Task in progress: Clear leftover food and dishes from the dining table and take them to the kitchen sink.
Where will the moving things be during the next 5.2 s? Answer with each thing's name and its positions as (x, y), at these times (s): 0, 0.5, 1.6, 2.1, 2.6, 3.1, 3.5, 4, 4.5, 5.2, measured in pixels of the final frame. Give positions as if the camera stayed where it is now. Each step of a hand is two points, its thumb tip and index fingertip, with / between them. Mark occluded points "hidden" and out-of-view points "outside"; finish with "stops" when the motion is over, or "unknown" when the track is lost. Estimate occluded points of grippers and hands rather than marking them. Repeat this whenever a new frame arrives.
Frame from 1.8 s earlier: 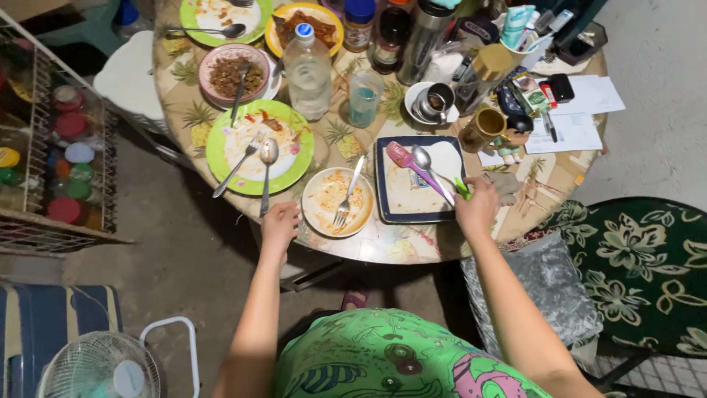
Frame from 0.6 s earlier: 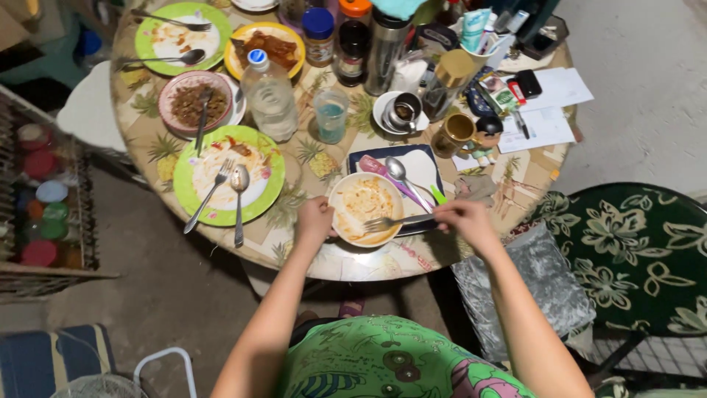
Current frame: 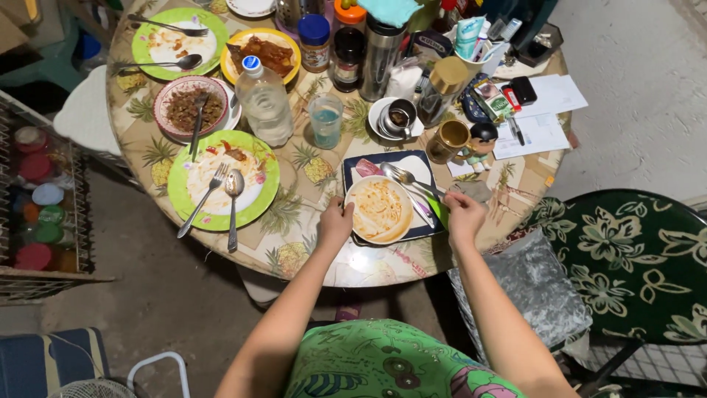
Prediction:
dirty cream bowl: (379, 210) (371, 213) (351, 217) stops
metal fork: (420, 185) (401, 186) hidden hidden hidden hidden hidden hidden hidden hidden
green-rimmed plate: (223, 180) (223, 180) (223, 180) (223, 180) (218, 174) (225, 178) (230, 205) (269, 222) (287, 224) (290, 214)
metal fork: (204, 199) (204, 199) (206, 193) (217, 196) (216, 189) (233, 193) (253, 202) (318, 225) (318, 221) (346, 233)
metal spoon: (233, 205) (233, 205) (233, 205) (227, 195) (207, 189) (222, 190) (246, 187) (315, 226) (318, 220) (344, 230)
left hand: (352, 204)/(343, 201) (344, 213)/(340, 208) (196, 207)/(191, 208) (191, 209)/(183, 208) (207, 217)/(192, 215) (205, 207)/(211, 199) (188, 214)/(198, 205) (229, 199)/(244, 187) (249, 197)/(264, 190) (251, 186)/(268, 180)
right hand: (447, 196)/(448, 193) (429, 201)/(430, 196) (338, 204)/(336, 201) (236, 218)/(248, 229) (204, 218)/(221, 221) (242, 213)/(242, 218) (277, 222)/(282, 221) (332, 265)/(341, 261) (334, 258)/(340, 254) (359, 266)/(365, 266)

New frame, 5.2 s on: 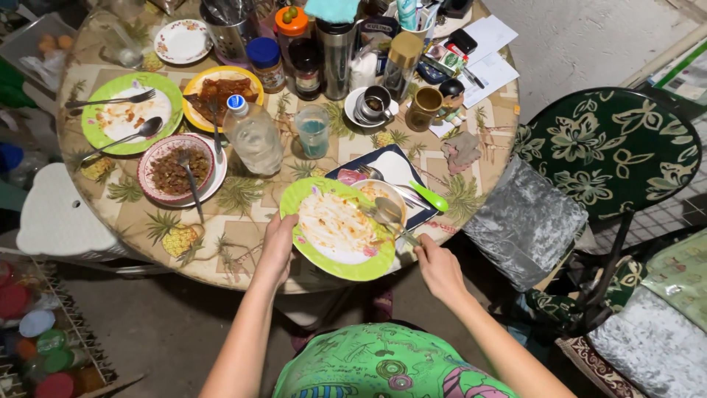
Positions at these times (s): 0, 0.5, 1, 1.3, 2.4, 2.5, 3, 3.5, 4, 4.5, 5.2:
dirty cream bowl: (383, 199) (383, 199) (383, 199) (383, 199) (383, 199) (383, 199) (383, 199) (383, 199) (383, 199) (371, 214) (386, 189)
green-rimmed plate: (337, 228) (349, 223) (343, 233) (345, 232) (330, 230) (333, 228) (320, 228) (280, 232) (280, 232) (275, 235) (296, 229)
metal fork: (389, 224) (352, 227) (388, 199) (388, 198) (374, 198) (372, 204) (395, 185) (384, 180) (384, 182) (384, 182) hidden
metal spoon: (397, 220) (365, 221) (398, 194) (397, 192) (380, 189) (379, 197) (407, 182) (396, 179) (395, 180) (395, 180) hidden
left hand: (294, 217)/(303, 206) (306, 204)/(316, 200) (296, 210)/(307, 206) (298, 208)/(311, 205) (280, 215)/(292, 211) (283, 212)/(294, 207) (269, 214)/(280, 209) (229, 235)/(231, 223) (230, 240)/(233, 228) (226, 247)/(228, 235) (253, 241)/(246, 233)
right hand: (417, 247)/(420, 246) (393, 248)/(394, 247) (416, 220)/(418, 216) (415, 216)/(416, 213) (408, 209)/(407, 209) (408, 211)/(408, 211) (425, 200)/(423, 203) (414, 208)/(412, 198) (426, 182)/(426, 183) (403, 217)/(411, 215) (417, 195)/(422, 200)

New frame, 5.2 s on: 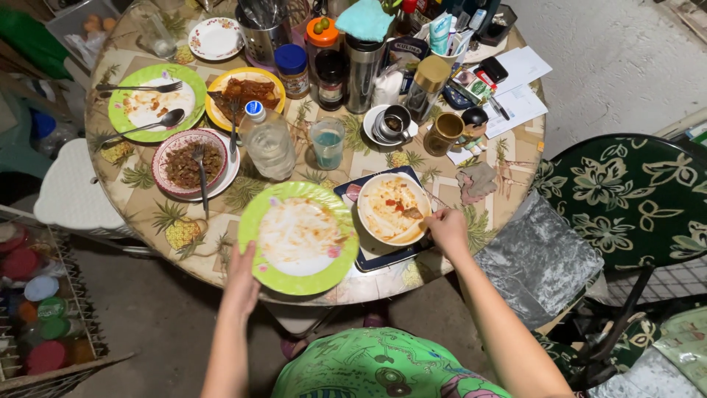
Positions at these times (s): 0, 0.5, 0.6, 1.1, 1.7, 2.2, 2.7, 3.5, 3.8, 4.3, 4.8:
dirty cream bowl: (394, 209) (377, 222) (373, 224) (378, 225) (382, 230) stops
green-rimmed plate: (298, 238) (370, 218) (372, 219) (384, 226) (387, 231) stops
metal fork: (202, 178) (202, 178) (202, 178) (202, 178) (202, 178) (202, 178) (190, 179) (161, 184) (128, 148) (56, 95) (49, 91)
metal spoon: (150, 125) (150, 125) (150, 125) (150, 125) (150, 125) (150, 125) (150, 125) (150, 125) (150, 125) (122, 123) (74, 100)
left hand: (254, 243)/(249, 234) (332, 227)/(333, 219) (334, 225)/(335, 219) (342, 217)/(323, 223) (267, 234)/(277, 231) (127, 255)/(144, 252) (76, 268)/(96, 265) (106, 233)/(123, 230) (99, 186)/(118, 188) (81, 141)/(94, 149) (77, 126)/(90, 137)
right hand: (426, 219)/(430, 225) (411, 226)/(417, 229) (407, 229)/(413, 231) (410, 221)/(415, 224) (349, 209)/(347, 211) (227, 224)/(230, 236) (210, 195)/(207, 212) (217, 200)/(215, 219) (200, 184)/(195, 203) (124, 153)/(109, 161) (98, 150)/(108, 167)

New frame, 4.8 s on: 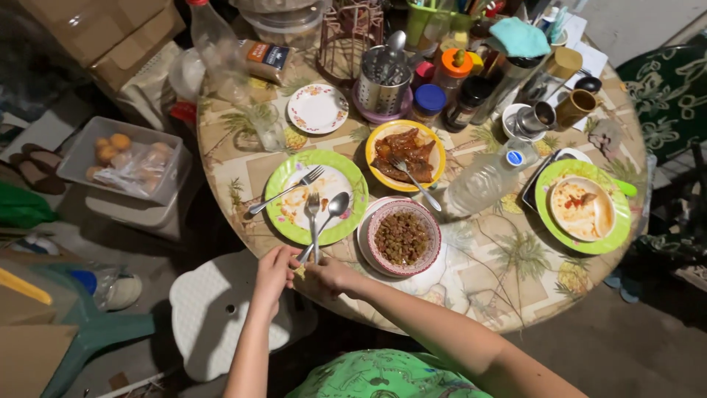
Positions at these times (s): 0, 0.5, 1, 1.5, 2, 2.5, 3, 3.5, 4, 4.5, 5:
green-rimmed plate: (316, 197) (316, 197) (316, 197) (316, 197) (316, 197) (316, 197) (286, 208) (310, 205) (431, 257) (484, 274) (486, 265)
metal fork: (314, 224) (506, 283) stops
metal fork: (416, 184) (405, 176) (403, 178) (394, 182) (322, 214) (308, 214) (499, 264) stops
metal fork: (287, 190) (287, 190) (287, 190) (287, 190) (283, 185) (277, 187) (475, 275) stops
metal spoon: (326, 222) (515, 276) stops
left hand: (288, 249)/(300, 254) (299, 237)/(309, 241) (312, 226)/(314, 228) (283, 222)/(284, 222) (257, 193)/(253, 187) (256, 184)/(251, 174) (245, 206)/(244, 203) (258, 215)/(257, 211) (389, 263)/(386, 255) (449, 285)/(437, 276) (455, 282)/(442, 277)
right hand: (307, 263)/(313, 275) (395, 203)/(399, 196) (422, 196)/(427, 191) (411, 195)/(419, 193) (315, 240)/(320, 244) (309, 246)/(316, 246) (303, 251)/(306, 249) (352, 248)/(354, 245) (474, 302)/(474, 299) (526, 311)/(525, 309) (527, 295)/(526, 294)

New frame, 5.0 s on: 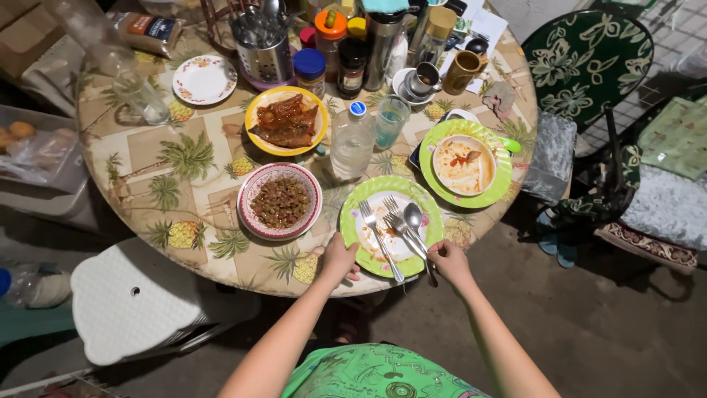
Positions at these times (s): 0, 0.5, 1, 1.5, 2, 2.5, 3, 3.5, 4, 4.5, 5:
pink bowl of minced food: (281, 200) (281, 200) (270, 197) (264, 199) (196, 167) (181, 157) (190, 158) stops
plain white plate: (213, 174) (213, 174) (213, 174) (213, 174) (213, 174) (213, 174) (224, 168) (240, 185) (185, 167) (172, 152) (168, 152)
left hand: (357, 245)/(347, 241) (277, 221)/(281, 229) (215, 161)/(234, 175) (206, 160)/(230, 176) (126, 127)/(163, 146) (120, 124)/(156, 143) (215, 188)/(216, 185) (225, 217)/(234, 207) (182, 178)/(175, 166) (162, 157)/(156, 151) (169, 153)/(151, 143)
right hand: (430, 253)/(431, 253) (374, 232)/(366, 233) (337, 196)/(341, 201) (326, 199)/(333, 206) (254, 164)/(265, 168) (231, 159)/(242, 160) (312, 196)/(315, 182) (321, 198)/(329, 192) (286, 179)/(297, 174) (244, 174)/(261, 165) (238, 175)/(254, 169)

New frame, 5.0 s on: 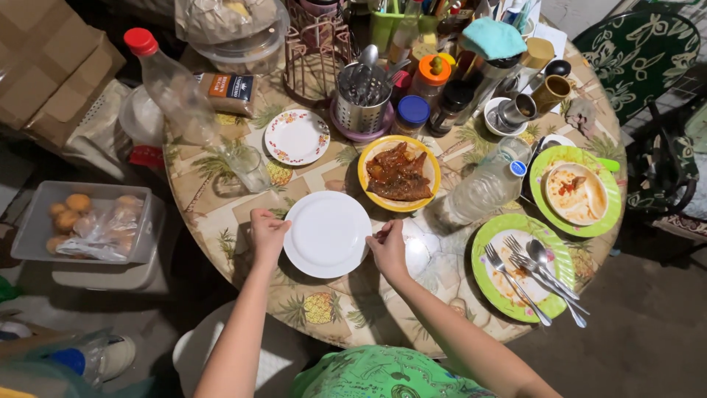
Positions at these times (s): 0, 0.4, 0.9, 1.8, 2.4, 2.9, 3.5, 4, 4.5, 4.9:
plain white plate: (327, 234) (327, 232) (327, 229) (390, 177) (403, 158) (402, 162) (403, 162) (401, 166) (403, 158) (406, 158)
left hand: (289, 222)/(269, 214) (291, 217)/(271, 211) (306, 182)/(294, 180) (351, 168)/(339, 161) (377, 156)/(362, 148) (377, 160)/(361, 150) (377, 159)/(360, 150) (364, 158)/(349, 154) (295, 156)/(287, 169) (292, 148)/(285, 156)
right hand: (367, 237)/(385, 228) (369, 235)/(386, 228) (380, 232)/(395, 226) (431, 191)/(451, 187) (417, 173)/(443, 162) (416, 177)/(444, 165) (415, 173)/(441, 161) (413, 173)/(441, 158) (402, 173)/(426, 163) (405, 191)/(431, 179)

